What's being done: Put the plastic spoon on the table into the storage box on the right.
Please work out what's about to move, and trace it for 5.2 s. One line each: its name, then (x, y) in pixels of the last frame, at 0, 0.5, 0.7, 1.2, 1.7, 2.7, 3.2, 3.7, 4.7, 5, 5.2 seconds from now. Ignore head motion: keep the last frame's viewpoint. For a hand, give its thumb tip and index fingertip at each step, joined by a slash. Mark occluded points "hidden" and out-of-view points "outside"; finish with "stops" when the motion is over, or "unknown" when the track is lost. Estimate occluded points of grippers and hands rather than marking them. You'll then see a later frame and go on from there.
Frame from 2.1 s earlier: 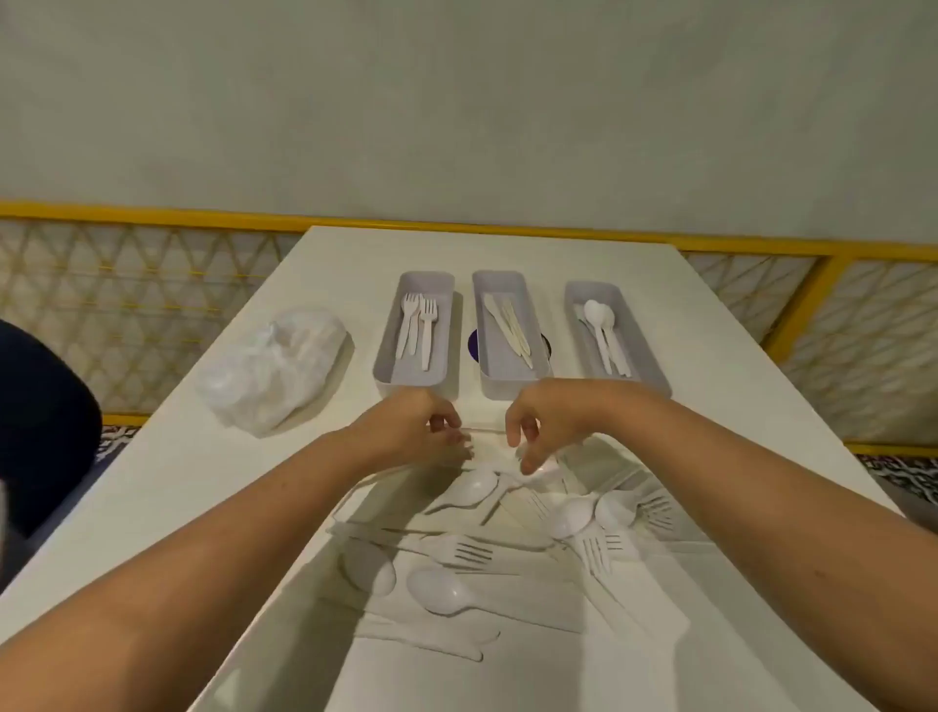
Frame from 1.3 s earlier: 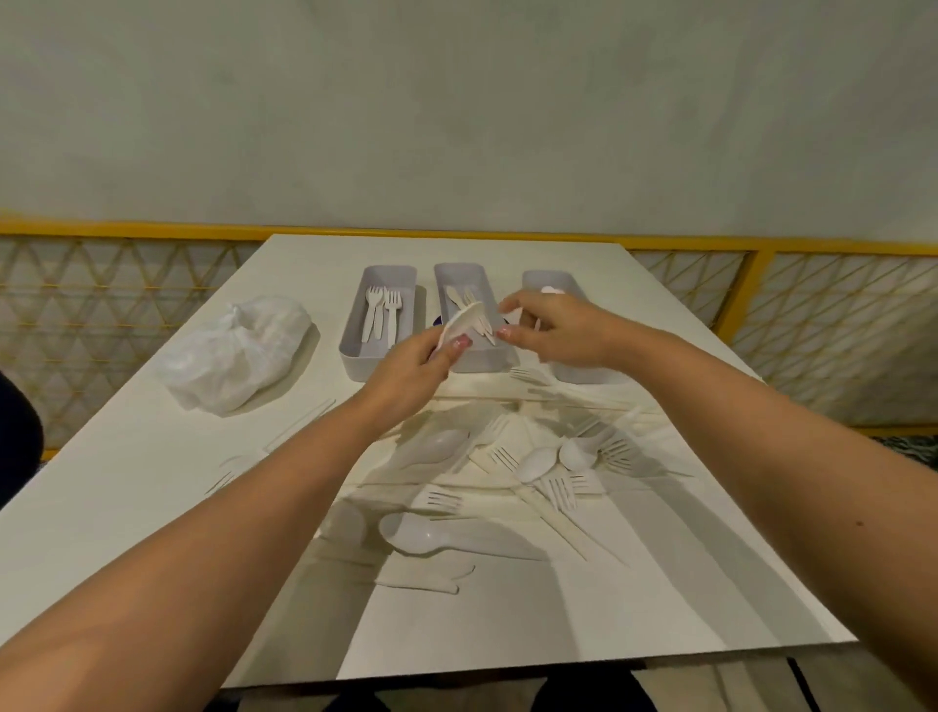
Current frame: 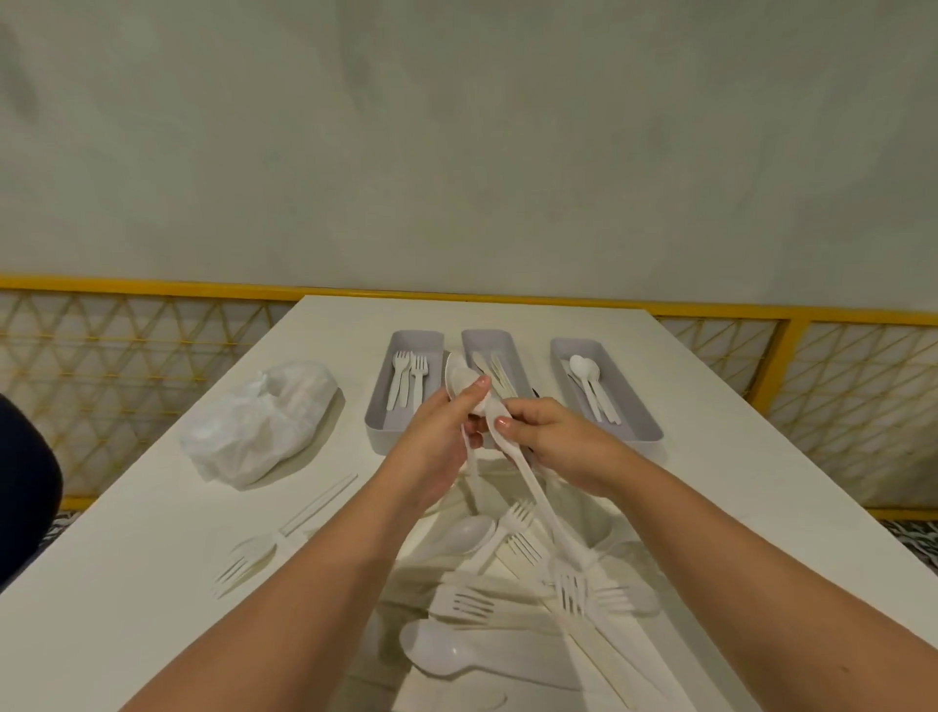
white plastic spoon: (465, 411) (462, 414) (476, 405) (521, 354) (595, 378) (601, 387) (604, 392) (604, 392) hidden hidden hidden
white plastic spoon: (525, 470) (481, 407) (476, 406) (520, 355) (595, 378) hidden hidden hidden hidden hidden hidden
white plastic spoon: (451, 542) (451, 542) (451, 542) (451, 542) (451, 542) (451, 542) (465, 527) (474, 447) (525, 387) (548, 361) (609, 355)
white plastic spoon: (610, 548) (610, 548) (610, 548) (610, 548) (610, 548) (610, 548) (620, 545) (626, 520) (537, 392) (558, 360) (617, 354)
left hand: (491, 383)/(497, 396) (466, 356)/(500, 376) (456, 331)/(506, 366) (515, 317)/(529, 340) (601, 440)/(594, 409) (544, 430)/(556, 424) (481, 549)/(482, 517) (485, 423)/(483, 434) (515, 331)/(537, 335) (539, 330)/(553, 337) (585, 389)/(580, 369)
right hand: (492, 419)/(466, 427) (480, 356)/(477, 367) (475, 348)/(482, 361) (524, 358)/(502, 373) (601, 381)/(595, 387) (558, 416)/(549, 414) (639, 547)/(605, 517) (643, 515)/(640, 505) (531, 364)/(532, 341) (558, 391)/(544, 364) (614, 382)/(593, 375)

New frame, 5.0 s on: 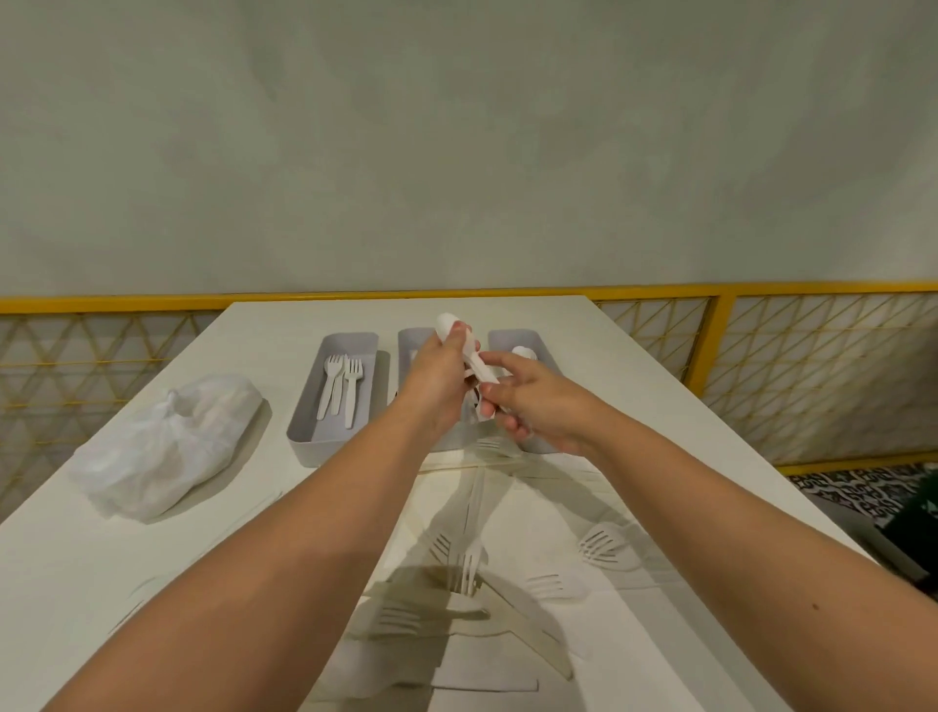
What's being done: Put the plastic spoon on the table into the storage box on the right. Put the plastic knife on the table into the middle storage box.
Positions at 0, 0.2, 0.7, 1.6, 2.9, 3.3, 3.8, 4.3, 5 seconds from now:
white plastic spoon: (472, 357) (536, 346) (532, 375) (532, 383) (532, 383) (532, 383) hidden hidden hidden
white plastic spoon: (472, 357) (536, 346) (532, 374) hidden hidden hidden hidden hidden hidden
cream plastic knife: hidden hidden hidden (467, 461) (383, 415) (380, 444) (413, 438) (383, 451) (239, 452)
cream plastic knives: hidden (558, 478) (558, 478) (558, 478) (525, 485) (520, 418) (451, 436) (389, 433) (243, 450)
cream plastic knife: hidden hidden hidden hidden (335, 547) (335, 547) (335, 547) (335, 547) (255, 577)
left hand: (460, 326)/(476, 332) (513, 382)/(509, 361) (515, 423)/(517, 400) (428, 464)/(423, 457) (374, 384)/(382, 381) (384, 387)/(410, 387) (417, 362)/(454, 387) (368, 356)/(411, 375) (231, 366)/(248, 383)
right hand: (481, 387)/(467, 361) (542, 372)/(522, 367) (538, 395)/(538, 381) (553, 493)/(546, 484) (543, 493)/(544, 498) (549, 431)/(542, 425) (419, 429)/(417, 428) (388, 362)/(390, 374) (334, 534)/(322, 518)

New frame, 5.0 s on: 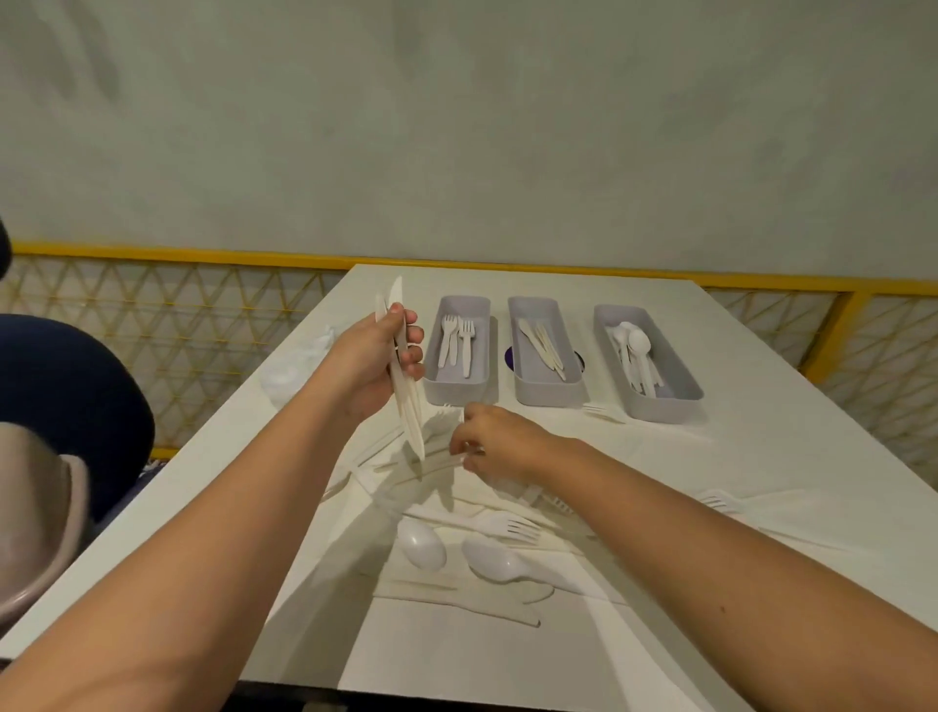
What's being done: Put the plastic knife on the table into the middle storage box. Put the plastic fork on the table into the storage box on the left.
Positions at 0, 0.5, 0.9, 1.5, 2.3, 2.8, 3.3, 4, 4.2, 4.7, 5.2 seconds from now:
cream plastic knife: (405, 374) (411, 371) (466, 355) (532, 311) (537, 346) stops
cream plastic knives: (405, 374) (411, 371) (466, 355) (532, 311) (537, 347) hidden hidden hidden hidden hidden hidden
cream plastic knife: (425, 468) (471, 360) (465, 332) (536, 298) (536, 336) hidden hidden hidden hidden hidden hidden
white plastic fork: hidden hidden hidden hidden hidden hidden (450, 429) (471, 403) (483, 398) stops
white plastic fork: hidden hidden hidden hidden hidden (454, 445) (456, 457) (476, 397) (483, 399) stops
white plastic fork: (550, 474) (550, 474) (550, 474) (550, 474) (550, 474) (550, 474) (550, 474) (550, 474) (550, 474) (550, 471) (538, 415)
left hand: (398, 305)/(413, 320) (396, 312)/(416, 319) (437, 312)/(481, 325) (507, 293)/(525, 310) (517, 376)/(527, 375) (440, 387)/(437, 397) (454, 439)/(436, 446) (485, 375)/(501, 394) (504, 384)/(514, 399) (512, 380)/(511, 404) (505, 382)/(511, 407)
right hand: (463, 458)/(451, 445) (491, 389)/(499, 392) (472, 346)/(464, 363) (532, 319)/(523, 328) (535, 340)/(535, 345) (496, 394)/(491, 398) (491, 441)/(493, 427) (513, 357)/(507, 356) (524, 349)/(522, 338) (557, 461)/(555, 447) (569, 368)/(555, 372)

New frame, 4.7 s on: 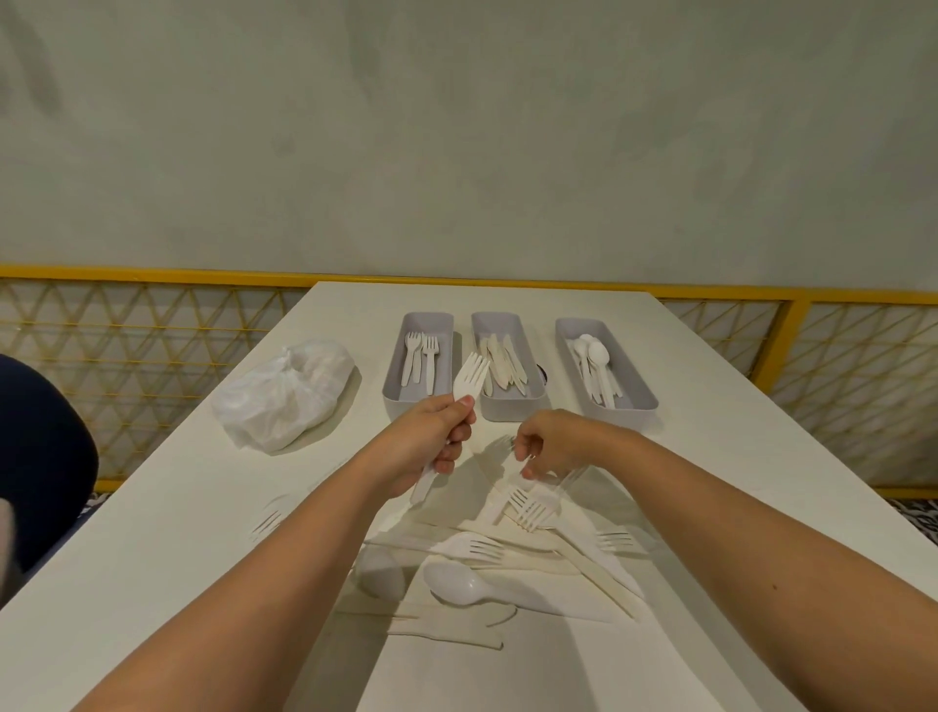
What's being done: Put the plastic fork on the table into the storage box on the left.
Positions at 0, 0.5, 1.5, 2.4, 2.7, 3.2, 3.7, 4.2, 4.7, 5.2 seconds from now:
white plastic fork: (451, 418) (446, 422) (407, 373) (428, 342) (427, 358) stops
white plastic fork: (451, 418) (446, 422) (406, 372) (427, 341) (425, 357) hidden hidden hidden hidden hidden
white plastic fork: (513, 487) (499, 431) (406, 373) (427, 341) (425, 358) hidden hidden hidden hidden hidden
white plastic fork: hidden (305, 496) hidden hidden hidden hidden (307, 489) (339, 431) (365, 389) (358, 402)
left hand: (472, 397)/(471, 422) (465, 400)/(472, 425) (407, 337)/(426, 358) (381, 380)/(383, 362) (383, 378)/(385, 361) (372, 387)/(380, 380) (312, 475)/(309, 468) (335, 405)/(334, 411) (359, 368)/(374, 374) (333, 330)/(358, 322)
right hand: (521, 476)/(519, 462) (529, 383)/(515, 387) (406, 387)/(415, 352) (421, 355)/(433, 342) (416, 368)/(430, 345) (382, 366)/(374, 366) (352, 468)/(346, 463) (399, 418)/(396, 425) (405, 411)/(404, 410) (463, 564)/(455, 526)

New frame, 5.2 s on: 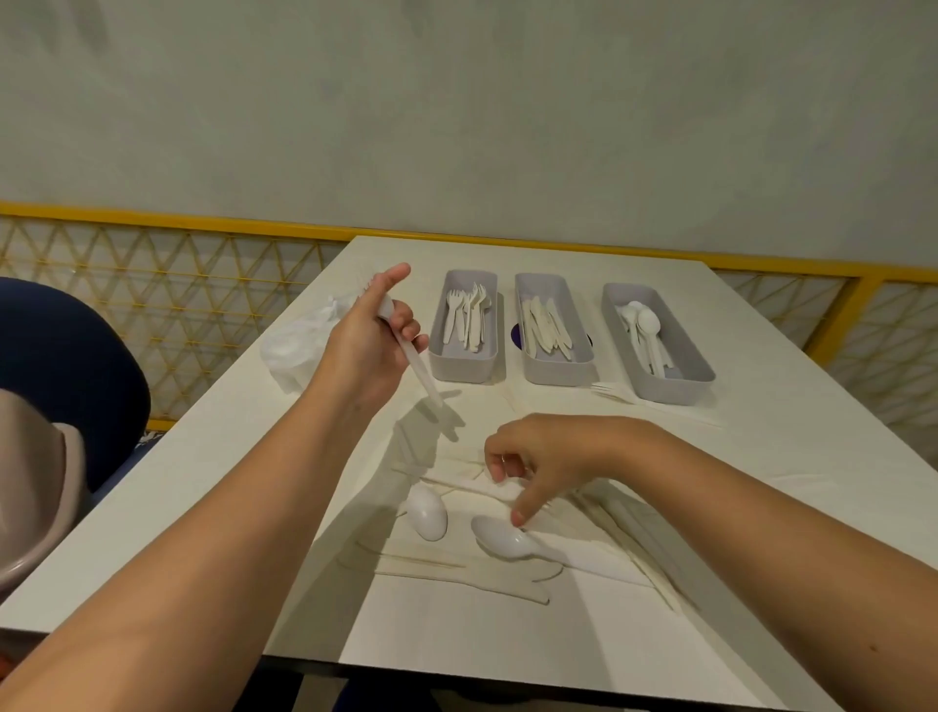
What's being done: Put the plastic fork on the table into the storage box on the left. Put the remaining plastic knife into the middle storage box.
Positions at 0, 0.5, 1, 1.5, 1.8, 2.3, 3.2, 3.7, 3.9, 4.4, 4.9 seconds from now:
white plastic fork: (410, 352) (467, 342) (487, 345) (455, 295) (471, 291) (460, 312) (470, 313) (470, 313) (470, 313) hidden hidden
white plastic fork: (481, 483) (496, 390) (496, 350) (454, 297) (472, 294) (462, 316) hidden hidden hidden hidden hidden
cream plastic knife: hidden hidden hidden hidden (505, 470) (505, 470) (510, 471) (501, 434) (496, 403) (482, 332) (441, 334)
cream plastic knife: hidden hidden hidden hidden hidden hidden (541, 431) (526, 384) (533, 364) (501, 338) (450, 335)
left hand: (386, 278)/(411, 271) (479, 297)/(512, 308) (511, 298)/(526, 317) (452, 270)/(470, 279) (438, 312)/(441, 318) (427, 341)/(435, 337) (461, 445)/(462, 428) (452, 407)/(450, 399) (455, 365)/(460, 361) (455, 294)/(457, 293) (447, 287)/(464, 308)
right hand: (509, 520)/(500, 483) (508, 378)/(506, 373) (513, 283)/(509, 264) (463, 322)/(455, 302) (481, 310)/(473, 320) (465, 309)/(461, 321) (523, 409)/(529, 407) (529, 396)/(531, 394) (533, 361)/(538, 365) (500, 343)/(486, 353) (497, 460)/(511, 451)

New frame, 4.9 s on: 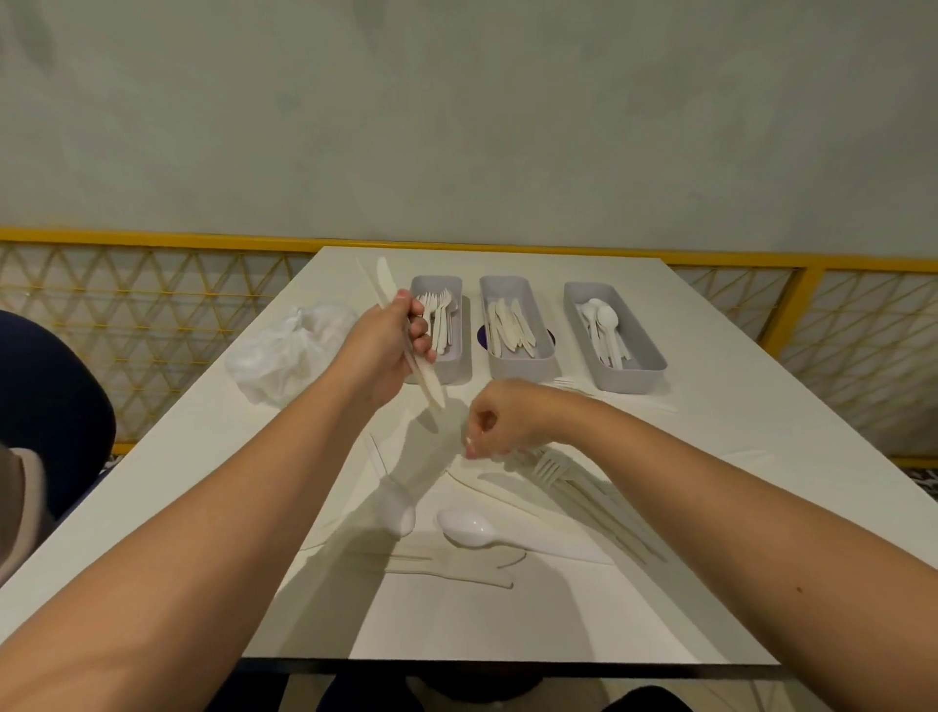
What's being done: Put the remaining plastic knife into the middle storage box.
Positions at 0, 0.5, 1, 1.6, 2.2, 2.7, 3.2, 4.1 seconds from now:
cream plastic knife: (403, 338) (399, 342) (394, 376) (382, 361) (387, 381) (391, 386) (425, 366) (520, 291)
cream plastic knife: (410, 338) (405, 345) (397, 379) (385, 364) (387, 381) (391, 386) (425, 366) (520, 292)
cream plastic knife: (506, 495) (533, 506) (475, 375) (385, 364) (387, 381) (391, 386) (425, 366) (520, 292)
cream plastic knife: hidden hidden hidden hidden (387, 477) (466, 414) (438, 312) (520, 291)
left hand: (406, 292)/(422, 311) (404, 302)/(422, 320) (409, 331)/(411, 350) (390, 328)/(396, 341) (389, 346)/(400, 349) (407, 347)/(409, 353) (409, 295)/(428, 333) (493, 299)/(498, 316)
right hand: (461, 454)/(475, 446) (474, 475)/(481, 468) (457, 311)/(461, 312) (423, 403)/(415, 389) (454, 454)/(460, 452) (507, 362)/(497, 380) (488, 335)/(474, 338) (519, 301)/(512, 314)

